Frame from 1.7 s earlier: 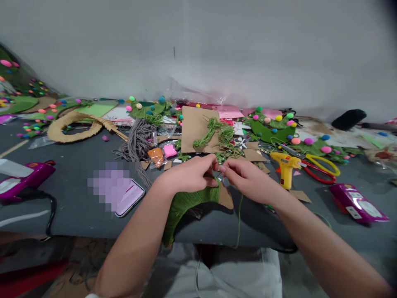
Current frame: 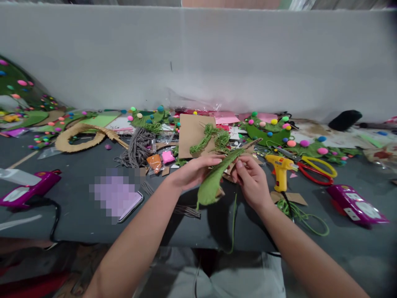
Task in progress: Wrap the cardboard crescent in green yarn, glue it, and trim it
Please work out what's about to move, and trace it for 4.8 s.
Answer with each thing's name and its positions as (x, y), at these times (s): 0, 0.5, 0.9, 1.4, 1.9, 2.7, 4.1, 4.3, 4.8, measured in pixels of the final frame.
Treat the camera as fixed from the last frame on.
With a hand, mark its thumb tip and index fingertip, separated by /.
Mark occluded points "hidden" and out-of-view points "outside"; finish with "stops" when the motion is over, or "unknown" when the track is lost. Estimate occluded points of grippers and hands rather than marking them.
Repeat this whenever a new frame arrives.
yarn-wrapped cardboard crescent: (216, 177) (210, 169) (217, 165) (216, 170) (215, 152) (215, 165) (210, 149) (218, 172) (215, 161)
green yarn strand: (234, 217) (237, 213) (238, 212) (239, 216) (240, 214) hidden (235, 192) hidden hidden
left hand: (224, 162)/(232, 160) (218, 153)/(234, 165) (215, 184)/(225, 149) (208, 179)/(227, 156) (208, 164)/(214, 136) (203, 175)/(222, 148) (202, 166)/(210, 135) (207, 181)/(229, 158) (207, 172)/(222, 149)
right hand: (238, 163)/(234, 164) (237, 162)/(232, 162) (229, 168)/(234, 175) (235, 155)/(242, 165) (233, 160)/(234, 168) unknown

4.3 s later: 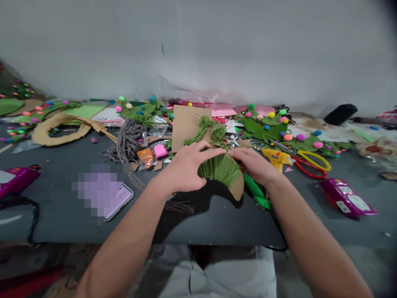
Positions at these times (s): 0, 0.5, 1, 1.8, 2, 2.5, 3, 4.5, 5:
yarn-wrapped cardboard crescent: (214, 167) (211, 155) (210, 146) (211, 150) (207, 184) (215, 180) (217, 174) (211, 167) (209, 164)
yellow hot glue gun: (278, 159) (278, 159) (278, 159) (278, 159) (278, 159) (278, 159) (278, 159) (278, 159) (282, 135)
left hand: (202, 176)/(226, 151) (202, 167)/(218, 142) (204, 160)/(209, 131) (215, 162)/(212, 136) (219, 173)/(230, 168) (226, 158)/(229, 156) (223, 148)/(224, 144) (215, 142)/(215, 141) (211, 139)/(212, 140)
right hand: (229, 152)/(235, 162) (228, 154)/(231, 165) (222, 153)/(221, 163) (227, 152)/(227, 156) (232, 153)/(232, 158) (230, 159)/(229, 160) (230, 156)/(232, 158) unknown

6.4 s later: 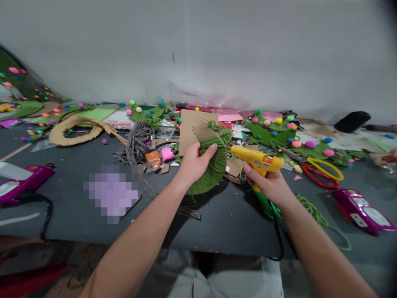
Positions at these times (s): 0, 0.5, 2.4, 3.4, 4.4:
yellow hot glue gun: (259, 161) (257, 162) (295, 169) stops
left hand: (217, 145)/(216, 143) (217, 146)/(216, 144) (222, 146)/(220, 143) (224, 148)/(220, 145) (226, 150)/(223, 147)
right hand: (244, 168)/(246, 173) (243, 168)/(245, 172) (267, 183)/(267, 183) (234, 149)/(231, 155) (236, 151)/(236, 153)

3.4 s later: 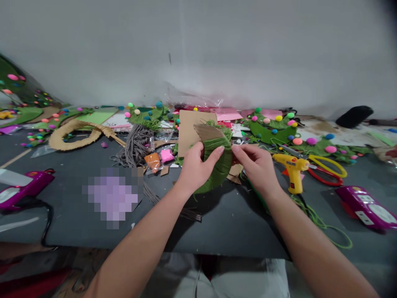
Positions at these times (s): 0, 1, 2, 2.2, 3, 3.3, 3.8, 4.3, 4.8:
left hand: (223, 148)/(219, 145) (224, 150)/(222, 147) (225, 151)/(224, 148) (225, 152)/(224, 148) (225, 152)/(224, 149) stops

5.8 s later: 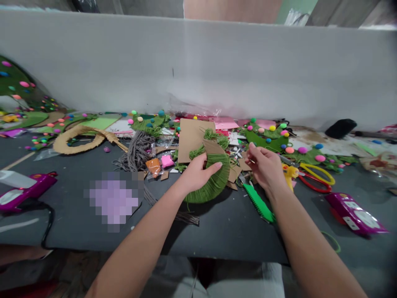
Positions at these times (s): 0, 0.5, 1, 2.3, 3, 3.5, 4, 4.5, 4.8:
yarn-wrapped cardboard crescent: (216, 178) (214, 174) (213, 178) (208, 162) (214, 135) (212, 136) (250, 153) (250, 187) (236, 215)
tangled bunch of green yarn: (212, 137) (212, 137) (212, 137) (212, 137) (212, 137) (212, 137) (212, 137) (202, 145) (203, 147)
left hand: (222, 163)/(223, 157) (219, 161)/(220, 156) (223, 163)/(221, 159) (202, 142)/(200, 146) (218, 160)/(215, 155) (217, 159)/(214, 156) (240, 189)/(231, 194) (197, 158)/(195, 152) (194, 157)/(196, 158)
right hand: (248, 146)/(249, 154) (231, 164)/(226, 159) (230, 164)/(229, 168) (221, 174)/(217, 173) (225, 167)/(223, 168) (224, 171)/(227, 177) (256, 146)/(253, 143) (247, 172)/(241, 157) (230, 184)/(230, 182)

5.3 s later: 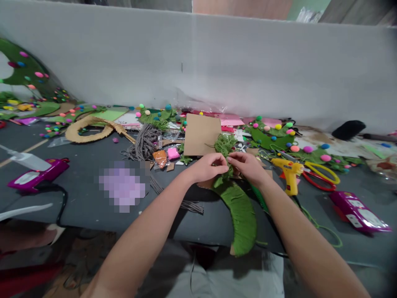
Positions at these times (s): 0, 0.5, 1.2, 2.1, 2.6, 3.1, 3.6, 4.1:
tangled bunch of green yarn: (224, 151) (221, 152) (214, 152) (211, 147) (201, 145) (203, 149) (211, 151) (212, 149)
left hand: (229, 167)/(224, 167) (205, 150)/(210, 148) (204, 146)/(206, 143) (198, 142)/(196, 137) (185, 139)/(184, 134) (190, 143)/(194, 133) (202, 160)/(208, 155) (195, 150)/(202, 146)
right hand: (225, 158)/(227, 160) (232, 152)/(231, 154) (222, 167)/(218, 156) (229, 153)/(231, 158) (273, 141)/(274, 145) (266, 136)/(270, 147) (282, 131)/(279, 136) (238, 157)/(241, 162)

